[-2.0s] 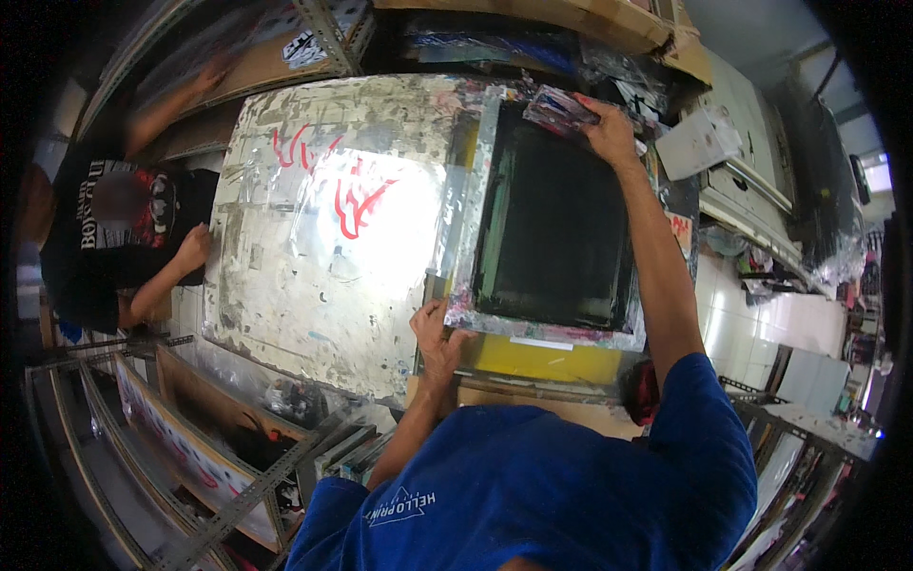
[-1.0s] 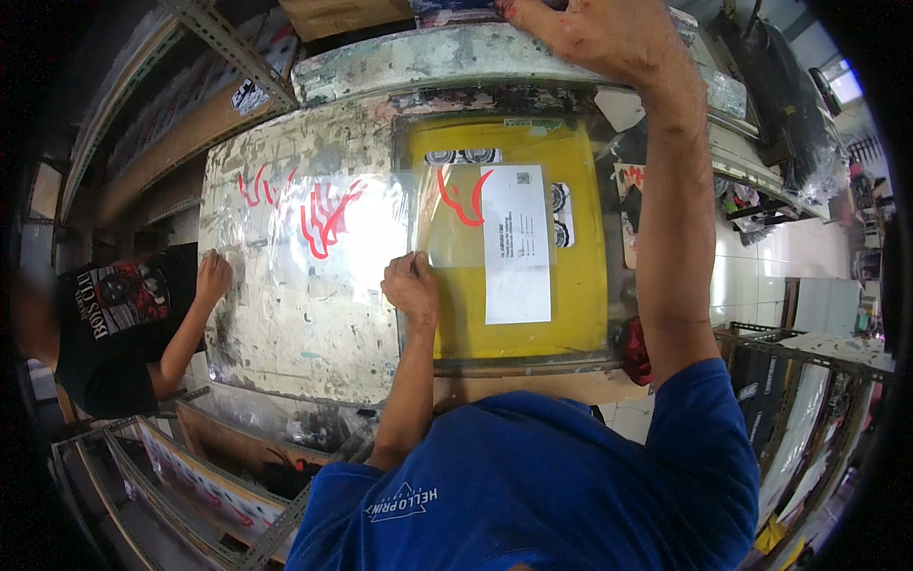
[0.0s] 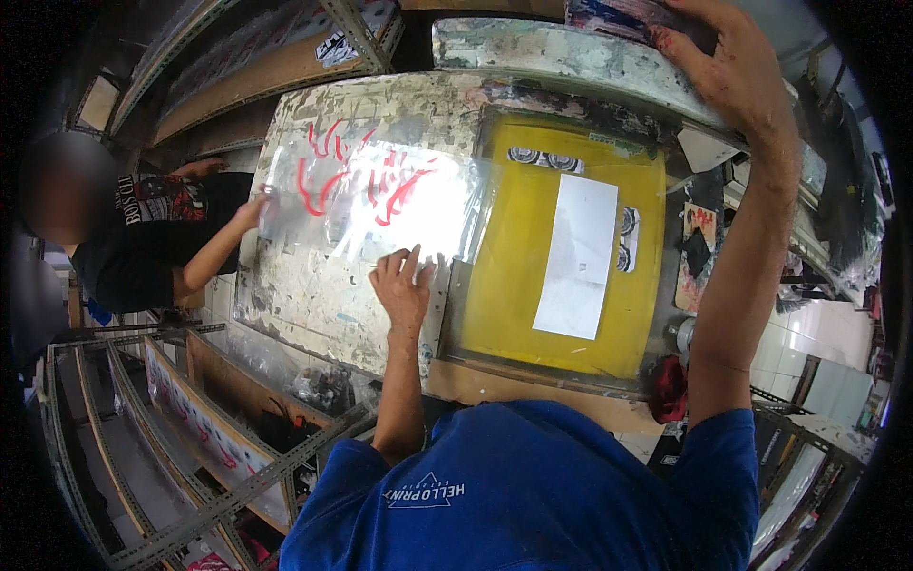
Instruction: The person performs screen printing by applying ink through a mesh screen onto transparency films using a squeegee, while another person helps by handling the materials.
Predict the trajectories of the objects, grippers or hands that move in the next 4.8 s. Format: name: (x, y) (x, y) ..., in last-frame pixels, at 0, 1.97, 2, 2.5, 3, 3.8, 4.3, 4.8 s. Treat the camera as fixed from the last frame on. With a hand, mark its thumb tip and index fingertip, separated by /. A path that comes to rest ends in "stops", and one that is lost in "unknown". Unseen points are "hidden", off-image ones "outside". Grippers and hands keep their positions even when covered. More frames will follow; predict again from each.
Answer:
ink-stained squeegee: (635, 20) (611, 133) (607, 177) (579, 280) (596, 129) (610, 230) (636, 45) (641, 19)
mesh printing screen frame: (606, 69) (595, 154) (598, 176) (578, 205) (578, 205) (578, 180) (608, 91) (602, 73)
clear film with red print: (411, 208) (550, 253) (550, 253) hidden hidden hidden (547, 219) (519, 224)
left hand: (425, 265)/(419, 249) (526, 252)/(451, 180) (518, 258)/(436, 182) (498, 316)/(473, 283) (497, 318)/(473, 288) (486, 259)/(456, 230) (484, 221)/(467, 213) (464, 222)/(454, 207)
right hand: (663, 42)/(648, 6) (631, 175)/(630, 125) (627, 198)/(627, 151) (572, 301)/(559, 256) (593, 140)/(577, 105) (632, 253)/(619, 197) (670, 58)/(662, 17) (677, 33)/outside

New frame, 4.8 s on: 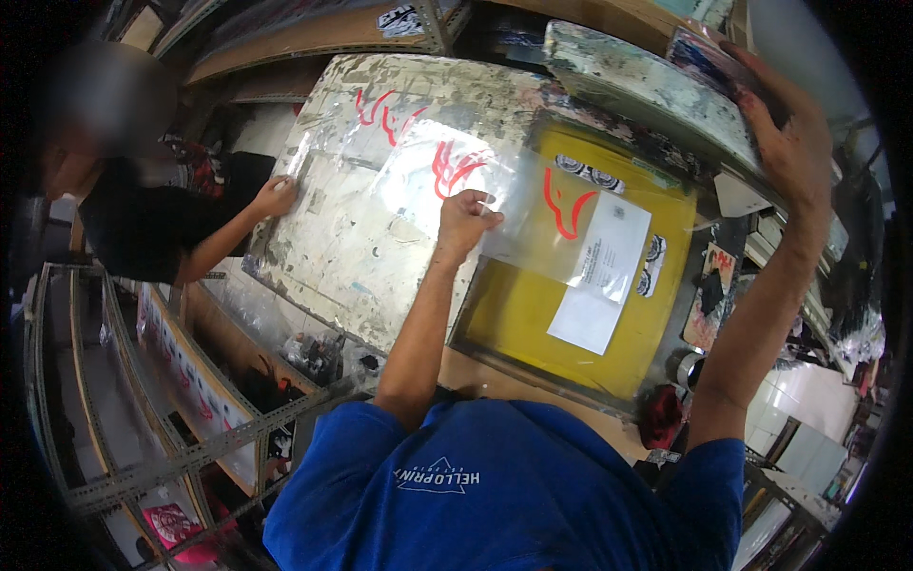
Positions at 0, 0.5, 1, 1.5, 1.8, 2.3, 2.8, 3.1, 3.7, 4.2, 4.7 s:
mesh printing screen frame: (671, 107) (668, 102) (675, 100) (672, 98) (674, 97) (673, 94) (685, 93) (680, 93) (675, 103) (680, 114) (666, 113)
clear film with red print: (571, 228) (410, 236) (321, 211) (321, 211) (321, 211) (321, 211) (321, 211) (321, 211) hidden hidden hidden
clear film with red print: (448, 186) (448, 186) (448, 186) (452, 188) (456, 184) (475, 199) (575, 236) stops
left hand: (500, 217)/(492, 200) (348, 233)/(339, 220) (319, 277)/(327, 268) (480, 235)/(471, 215) (492, 232)/(482, 220) (503, 230)/(502, 223) (598, 287)/(609, 257) unknown
right hand: (746, 90)/(740, 53) (752, 87)/(750, 55) (756, 86)/(755, 58) (748, 84)/(742, 49) (746, 83)/(744, 50) (741, 80)/(735, 49) (735, 78)/(738, 46) (735, 76)/(734, 53) (731, 83)/(731, 58) (731, 95)/(733, 67) (727, 92)/(728, 64)

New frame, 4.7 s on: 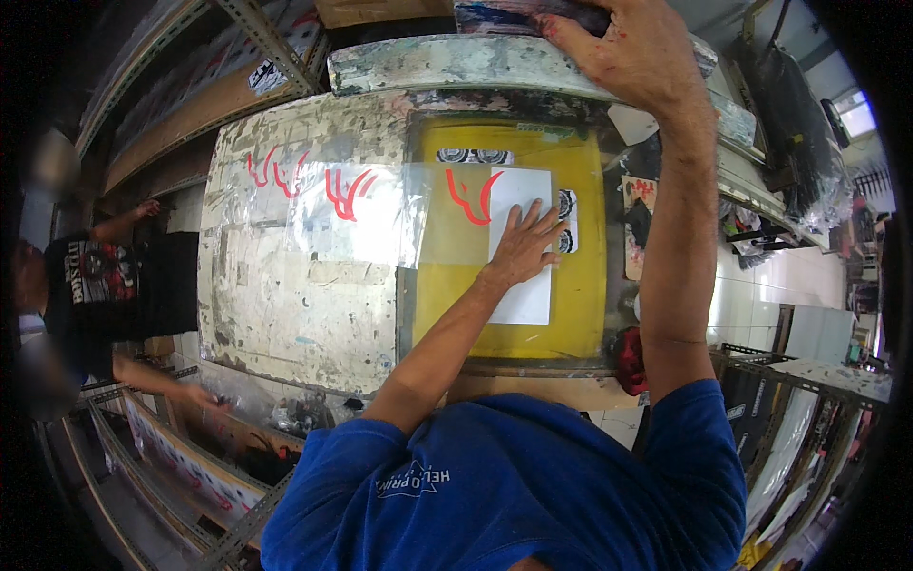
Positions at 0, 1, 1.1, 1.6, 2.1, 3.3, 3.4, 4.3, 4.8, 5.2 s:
ink-stained squeegee: (531, 17) (533, 272) (530, 260) (526, 108) (522, 140) (537, 17) stops
mesh printing screen frame: (521, 69) (520, 197) (520, 197) (520, 197) (522, 194) (530, 62) stops
clear film with red print: (482, 216) hidden hidden hidden hidden (449, 203) (405, 211) (149, 187) (149, 187) hidden
clear film with red print: (354, 211) (354, 211) (354, 211) (354, 211) (354, 211) (354, 211) (354, 211) (377, 212) (479, 217) (483, 214)
left hand: (557, 261)/(565, 221) (457, 311)/(425, 282) (456, 313)/(424, 286) (454, 316)/(426, 287) (452, 315)/(421, 287) (380, 250)/(380, 254) (345, 260)/(345, 265) (421, 245)/(416, 236) (507, 256)/(503, 222) (516, 251)/(512, 218)
right hand: (555, 19)/outside (521, 285)/(505, 246) (523, 279)/(506, 238) (529, 114)/(510, 88) (541, 144)/(531, 109) (558, 13)/outside (560, 10)/outside (571, 20)/(565, 2) (561, 11)/outside (559, 17)/outside

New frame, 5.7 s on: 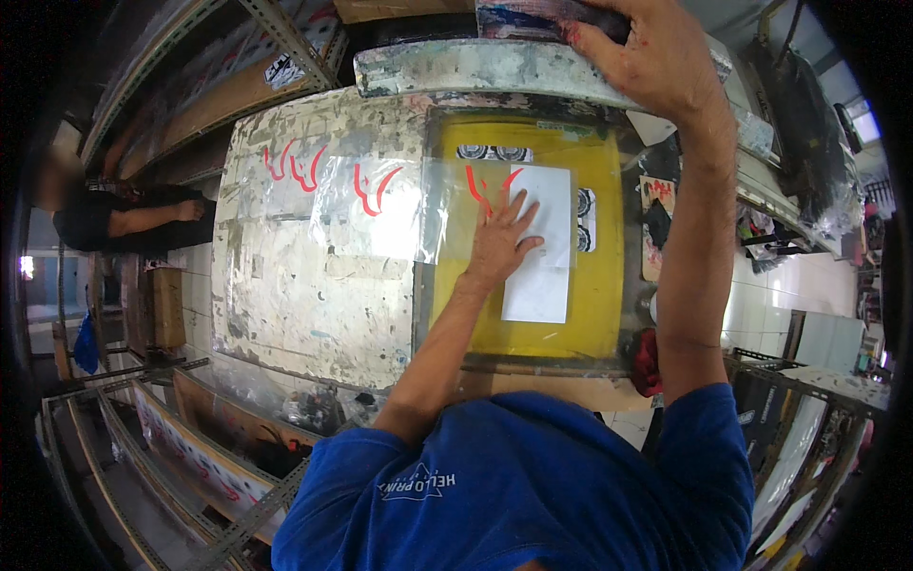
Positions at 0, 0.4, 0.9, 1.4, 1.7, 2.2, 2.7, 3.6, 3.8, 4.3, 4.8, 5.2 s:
ink-stained squeegee: (549, 21) (540, 226) (543, 238) (542, 100) (538, 93) (547, 214) (549, 8) outside outside outside outside outside
mesh printing screen frame: (542, 71) (542, 176) (535, 194) (535, 194) (535, 194) (542, 169) (547, 61) (545, 49) stops
clear film with red print: (502, 213) hidden hidden hidden hidden hidden (502, 216) (331, 249) (230, 198) (230, 198) hidden hidden
clear film with red print: (379, 207) (379, 207) (379, 207) (379, 207) (379, 207) (379, 207) (379, 207) (379, 207) (381, 207) (475, 243) (496, 214) (497, 213)
left hand: (538, 242)/(534, 205) (468, 275)/(415, 233) (465, 313)/(440, 288) (465, 315)/(440, 288) (464, 316)/(438, 291) (430, 264)/(402, 244) (453, 239)/(443, 238) (317, 270)/(296, 269) (424, 255)/(417, 239) (500, 276)/(484, 243) (524, 255)/(519, 220) (526, 247)/(520, 212)
right hand: (578, 28)/outside (554, 237)/(543, 200) (541, 253)/(521, 215) (544, 109)/(526, 80) (541, 101)/(526, 75) (570, 237)/(547, 182) (594, 25)/outside (586, 4)/outside (590, 1)/outside outside outside outside

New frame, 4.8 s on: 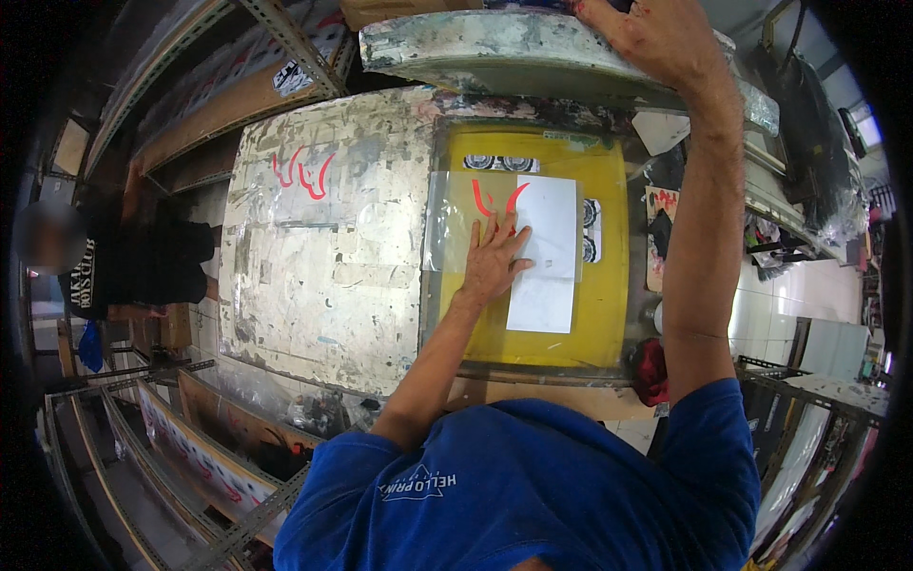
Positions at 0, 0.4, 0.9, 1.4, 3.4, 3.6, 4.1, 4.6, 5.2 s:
ink-stained squeegee: (549, 4) (544, 9) (552, 100) (552, 193) (555, 179) (550, 57) (572, 19) (575, 24) (568, 18)
mesh printing screen frame: (553, 57) (550, 60) (553, 60) (547, 166) (552, 160) (552, 107) (564, 73) (560, 75) (555, 67)
clear film with red print: (504, 223) (505, 222) (505, 222) hidden (511, 264) (500, 225) (394, 251) (310, 302) (294, 290)
clear film with red print: (322, 188) (322, 188) (322, 188) (322, 188) (322, 188) (322, 188) (322, 188) (322, 188) (349, 192)
left hand: (531, 265)/(526, 229) (533, 256)/(527, 221) (540, 257)/(535, 222) (490, 255)/(410, 204) (441, 233)/(398, 215) (444, 245)/(428, 244) (337, 286)/(338, 286) (274, 294)/(260, 297) (391, 203)/(388, 203)
right hand: (589, 5)/outside (586, 7)/outside (586, 7)/outside (573, 215)/(568, 167) (583, 196)/(569, 135) (578, 76)/(566, 27) (604, 31)/outside (607, 37)/(608, 1) (597, 30)/outside

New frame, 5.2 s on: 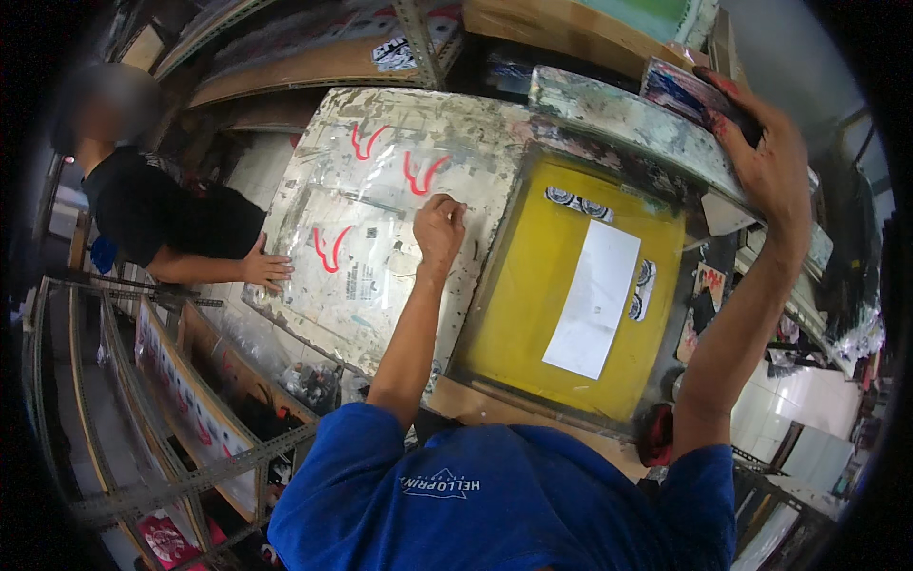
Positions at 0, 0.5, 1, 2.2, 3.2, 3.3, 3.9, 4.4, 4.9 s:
ink-stained squeegee: (693, 97) (692, 94) (690, 95) (683, 101) (592, 326) (596, 308) (636, 159) (614, 245) (675, 133)
mesh printing screen frame: (659, 131) (658, 131) (655, 133) (649, 138) (605, 253) (605, 253) (605, 253) (605, 254) (635, 163)
clear film with red print: (431, 186) (563, 255) (569, 263) (569, 260) hidden hidden hidden hidden (573, 261)
left hand: (463, 208)/(460, 207) (570, 308)/(570, 275) (571, 313)/(575, 282) (570, 302)/(573, 271) (513, 341)/(493, 308) (509, 343)/(490, 311) (510, 350)/(490, 314) (510, 342)/(486, 306) (504, 249)/(475, 229)
right hand: (715, 117)/(720, 83) (713, 115)/(710, 79) (718, 118)/(714, 90) (710, 119)/(709, 89) (583, 337)/(577, 298) (588, 323)/(582, 282) (636, 165)/(625, 138) (632, 265)/(631, 222) (701, 166)/(700, 127)

